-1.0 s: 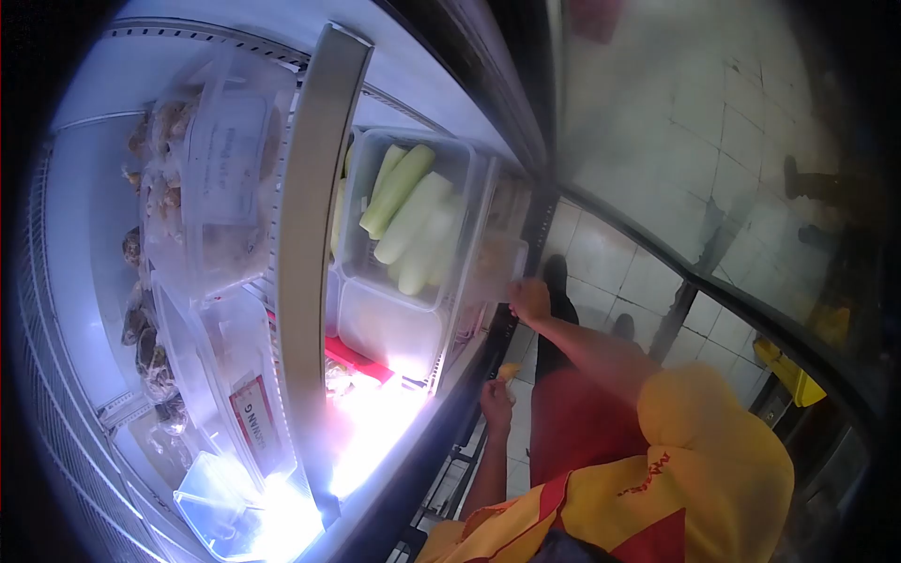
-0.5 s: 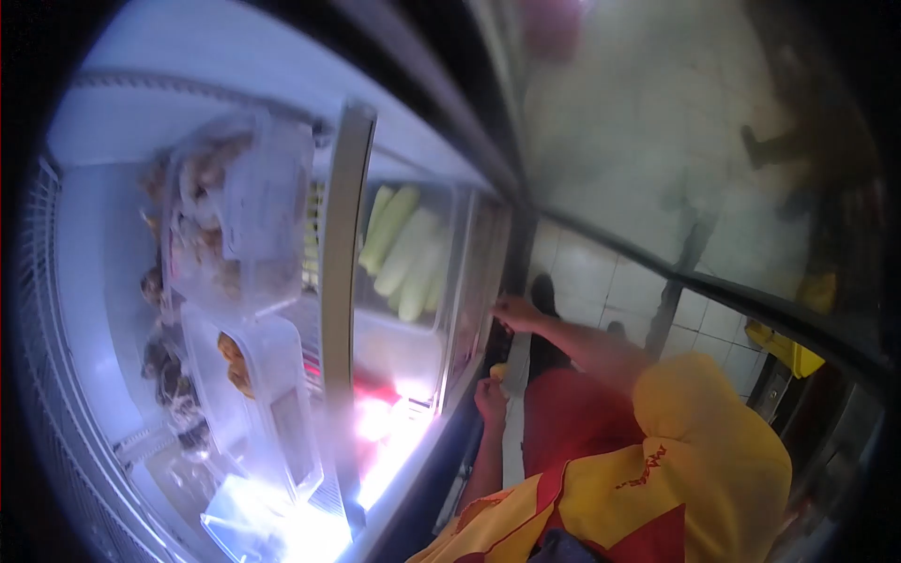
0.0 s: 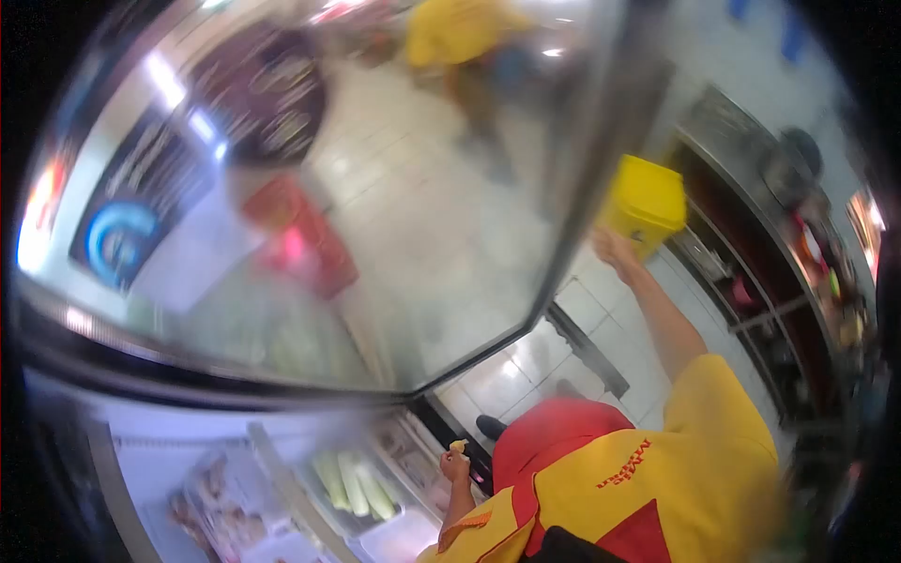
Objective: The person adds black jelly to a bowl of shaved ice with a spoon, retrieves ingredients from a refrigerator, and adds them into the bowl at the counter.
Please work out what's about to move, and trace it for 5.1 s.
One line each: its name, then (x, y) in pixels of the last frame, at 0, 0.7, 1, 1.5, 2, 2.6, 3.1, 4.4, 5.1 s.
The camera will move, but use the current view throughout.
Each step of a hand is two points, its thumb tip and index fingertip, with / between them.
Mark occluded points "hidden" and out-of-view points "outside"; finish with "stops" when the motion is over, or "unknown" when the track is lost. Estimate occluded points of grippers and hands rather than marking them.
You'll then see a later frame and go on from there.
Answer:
glass refrigerator door: (352, 211) (533, 232) (648, 303) (753, 387) (800, 437) (800, 437) (815, 484) hidden hidden
yellow fruit piece: (458, 446) (622, 385) (707, 336) (783, 274) (643, 472) (589, 425) hidden (715, 455) (836, 289)
tan lumpy food piece: hidden hidden hidden (760, 270) hidden hidden hidden (739, 256) (783, 226)
left hand: (455, 446)/(458, 452) (643, 340)/(639, 333) (733, 292)/(732, 292) (777, 262)/(775, 268) (713, 281)/(711, 275) (759, 319)/(754, 317) (720, 306)/(718, 303) (752, 250)/(751, 255) (818, 254)/(815, 251)
right hand: (603, 237)/(596, 239) (659, 299)/(624, 289) (764, 300)/(759, 289) (781, 275)/(781, 270) (647, 467)/(640, 470) (599, 433)/(582, 425) outside (715, 442)/(715, 454) (837, 291)/(836, 292)

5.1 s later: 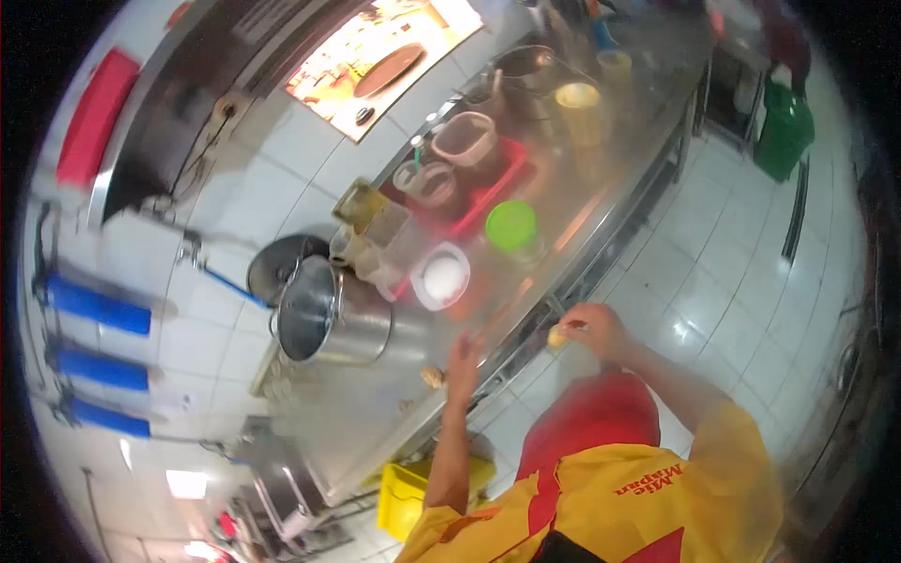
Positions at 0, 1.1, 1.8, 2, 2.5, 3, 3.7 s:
yellow fruit piece: (558, 336) hidden (656, 275) (669, 266) (594, 257) (435, 292) (415, 290)
left hand: (475, 345)/(468, 334) (643, 263)/(643, 281) (662, 256)/(665, 270) (676, 250)/(681, 264) (594, 240)/(609, 248) (439, 298)/(438, 284) (412, 287)/(417, 287)
right hand: (565, 332)/(564, 328) (652, 258)/(641, 266) (687, 248)/(693, 266) (700, 237)/(704, 254) (720, 288)/(714, 290) (685, 345)/(691, 349) (664, 356)/(667, 360)

